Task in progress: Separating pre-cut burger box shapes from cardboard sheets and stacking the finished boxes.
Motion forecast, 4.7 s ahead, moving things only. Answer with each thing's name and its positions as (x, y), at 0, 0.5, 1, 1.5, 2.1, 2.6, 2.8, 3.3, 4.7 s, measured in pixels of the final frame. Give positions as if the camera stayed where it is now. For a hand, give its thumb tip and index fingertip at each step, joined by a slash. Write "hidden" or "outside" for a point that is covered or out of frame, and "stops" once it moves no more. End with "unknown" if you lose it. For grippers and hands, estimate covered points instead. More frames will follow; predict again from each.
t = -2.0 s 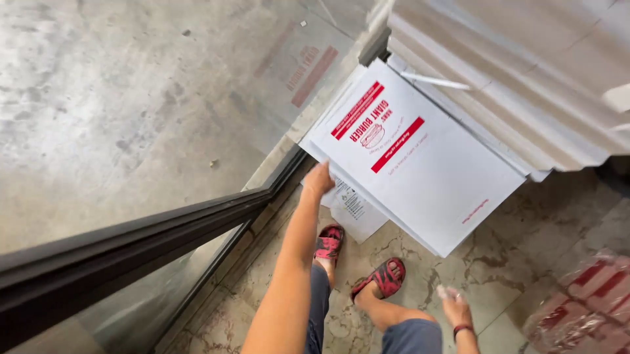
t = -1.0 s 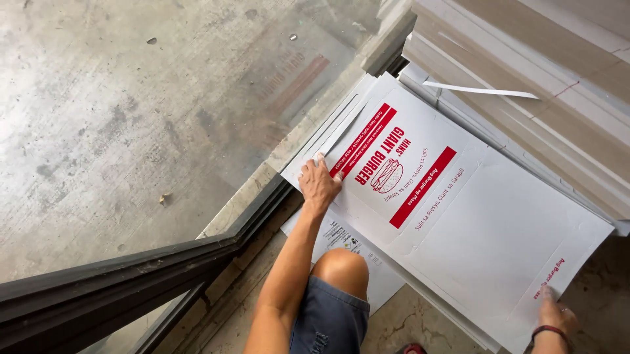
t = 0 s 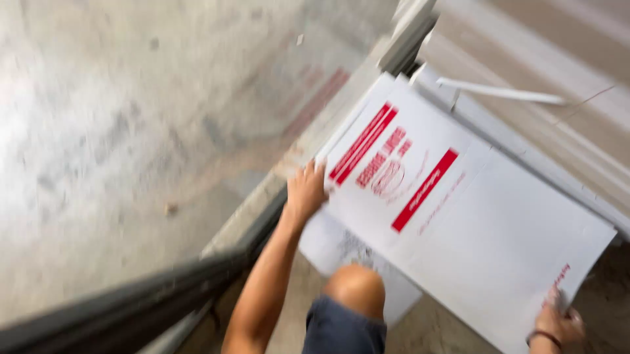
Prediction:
bunch of white cardboard sheets with red Giant Burger print: (458, 212) (455, 221) (472, 226) (475, 244) (471, 253) (482, 277) (495, 273) (494, 216) (516, 239)
left hand: (331, 191)/(324, 160) (303, 184)/(305, 184) (314, 183)/(301, 185) (310, 246)/(296, 227) (324, 210)/(320, 223) (333, 201)/(312, 221) (348, 195)/(319, 215) (371, 166)/(350, 136) (397, 166)/(356, 173)
right hand: (558, 285)/(558, 309) (541, 307)/(546, 315) (542, 309)/(553, 317) (561, 342)/outside (564, 337)/outside outside outside (553, 329)/(549, 342) (549, 312)/(535, 334)

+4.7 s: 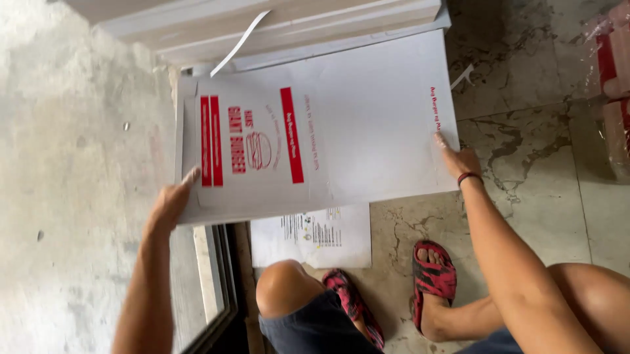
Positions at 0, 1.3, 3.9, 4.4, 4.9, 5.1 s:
bunch of white cardboard sheets with red Giant Burger print: (323, 132) (364, 172) hidden hidden hidden hidden
left hand: (203, 168)/(197, 195) (262, 291)/(253, 291) unknown
right hand: (431, 138)/(451, 157) (434, 171)/(426, 194) unknown

